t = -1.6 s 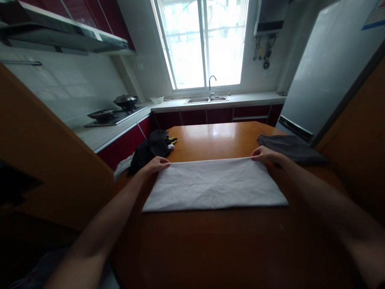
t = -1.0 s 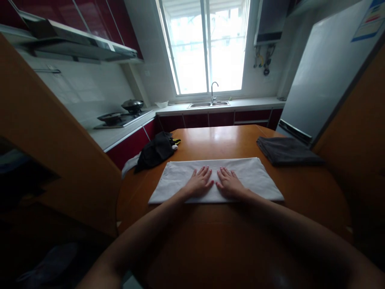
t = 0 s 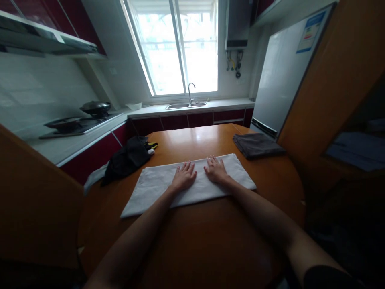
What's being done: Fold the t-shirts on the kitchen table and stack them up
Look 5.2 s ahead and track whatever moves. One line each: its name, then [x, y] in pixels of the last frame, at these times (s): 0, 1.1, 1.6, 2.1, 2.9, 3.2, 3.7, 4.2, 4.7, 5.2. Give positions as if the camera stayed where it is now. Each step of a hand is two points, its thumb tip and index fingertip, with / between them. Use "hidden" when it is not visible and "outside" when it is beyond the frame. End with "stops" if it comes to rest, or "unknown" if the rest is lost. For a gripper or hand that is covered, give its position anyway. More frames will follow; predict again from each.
white t-shirt: [196, 182] [196, 182] [192, 184] [191, 184] [208, 178] [205, 178] [217, 171] [225, 172] stops
left hand: [195, 172]/[194, 164] [163, 174]/[159, 168] [143, 187]/[139, 188] [145, 186]/[146, 179] [190, 181]/[187, 166] [172, 167]/[172, 159] [198, 179]/[201, 168] [208, 188]/[211, 178] [211, 198]/[215, 183] [248, 188]/[250, 176]
right hand: [205, 166]/[208, 158] [205, 170]/[208, 162] [205, 170]/[208, 163] [205, 169]/[208, 163] [182, 174]/[183, 176] [187, 167]/[186, 162] [221, 152]/[217, 147] [234, 161]/[231, 156] [237, 165]/[233, 159] [237, 163]/[235, 160]

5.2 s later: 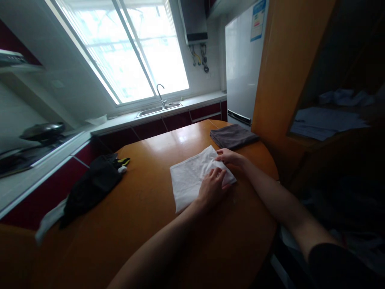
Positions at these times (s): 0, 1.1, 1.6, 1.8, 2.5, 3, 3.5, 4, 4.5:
left hand: [228, 185]/[228, 172] [231, 181]/[233, 180] [227, 178]/[223, 165] [228, 180]/[224, 166] [194, 169]/[191, 161] [196, 171]/[194, 162] [199, 190]/[202, 179] [176, 207]/[181, 202] [178, 213]/[177, 217]
right hand: [215, 162]/[212, 159] [213, 155]/[214, 154] [214, 156]/[215, 152] [210, 151]/[209, 144] [209, 158]/[208, 151] [205, 163]/[204, 155] stops

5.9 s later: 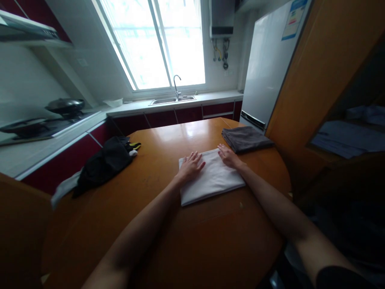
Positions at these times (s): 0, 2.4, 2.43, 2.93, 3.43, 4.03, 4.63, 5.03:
white t-shirt: [211, 175] [239, 144] [240, 143] [270, 113] [254, 122] [248, 133] stops
left hand: [205, 163]/[202, 154] [197, 150]/[199, 150] [203, 151]/[203, 150] [248, 136]/[241, 130] [234, 131]/[229, 125] [231, 134]/[226, 129] stops

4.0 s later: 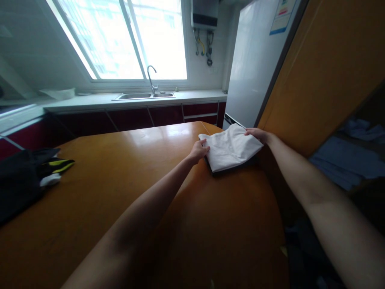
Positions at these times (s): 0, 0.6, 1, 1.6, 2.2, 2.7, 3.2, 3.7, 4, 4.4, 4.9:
left hand: [211, 147]/[205, 139] [210, 148]/[204, 140] [209, 147]/[206, 139] [217, 145]/[213, 139] [194, 133]/[193, 129] [157, 162]/[159, 154] [129, 203]/[134, 189] [137, 214]/[141, 196] [139, 216]/[142, 197] [139, 219]/[142, 199] [51, 208]/[53, 195]
right hand: [243, 135]/[241, 132] [239, 143]/[243, 140] [236, 141]/[241, 140] [228, 136]/[230, 133] [212, 140]/[213, 134] [232, 148]/[235, 142] [213, 164]/[217, 154] [144, 211]/[152, 192] [147, 211]/[153, 193] stops

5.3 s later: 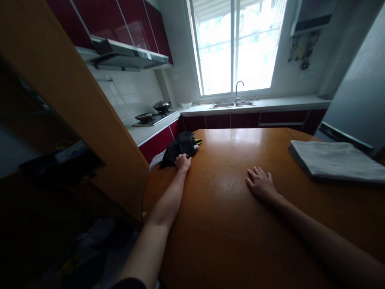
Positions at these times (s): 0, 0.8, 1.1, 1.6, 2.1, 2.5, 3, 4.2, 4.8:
black Nike t-shirt: [183, 145] [196, 150] [208, 159] [218, 159] [230, 160] [233, 161] [235, 165] [249, 187] [268, 193]
left hand: [190, 158]/[188, 157] [221, 162]/[222, 161] [229, 164]/[232, 160] [225, 163]/[226, 159] [218, 161]/[221, 155] [239, 177]/[243, 177] [217, 161]/[218, 156] [244, 179]/[248, 173] [251, 218]/[262, 208]
right hand: [247, 178]/[249, 171] [247, 178]/[248, 171] [248, 176]/[250, 167] [245, 175]/[243, 176] [256, 167]/[253, 165] [246, 175]/[242, 169] [262, 170]/[262, 170] [267, 171]/[254, 160] [308, 214]/[303, 214]

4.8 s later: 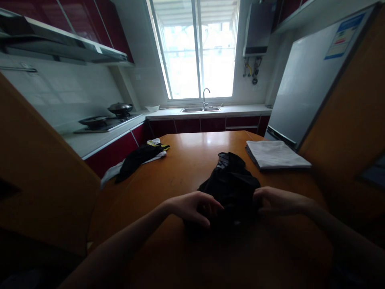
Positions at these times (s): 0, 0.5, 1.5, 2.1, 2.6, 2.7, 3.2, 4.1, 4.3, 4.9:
black Nike t-shirt: [227, 191] [222, 190] [208, 165] [216, 199] [211, 190] [205, 182] [210, 171] [206, 170] [205, 170] [206, 178]
left hand: [212, 217]/[222, 205] [210, 201]/[216, 187] [187, 176]/[190, 176] [184, 174]/[184, 172] [179, 147]/[179, 146] [177, 134]/[176, 132] [192, 156]/[195, 152] [153, 182]/[157, 172] [172, 200]/[176, 200] [163, 186]/[167, 184]
right hand: [257, 203]/[254, 203] [228, 188]/[224, 178] [245, 159]/[245, 159] [257, 170]/[258, 173] [226, 143]/[226, 145] [230, 136]/[229, 136] [224, 152]/[223, 150] [225, 204]/[221, 196] [229, 205]/[228, 208] [248, 187]/[243, 186]

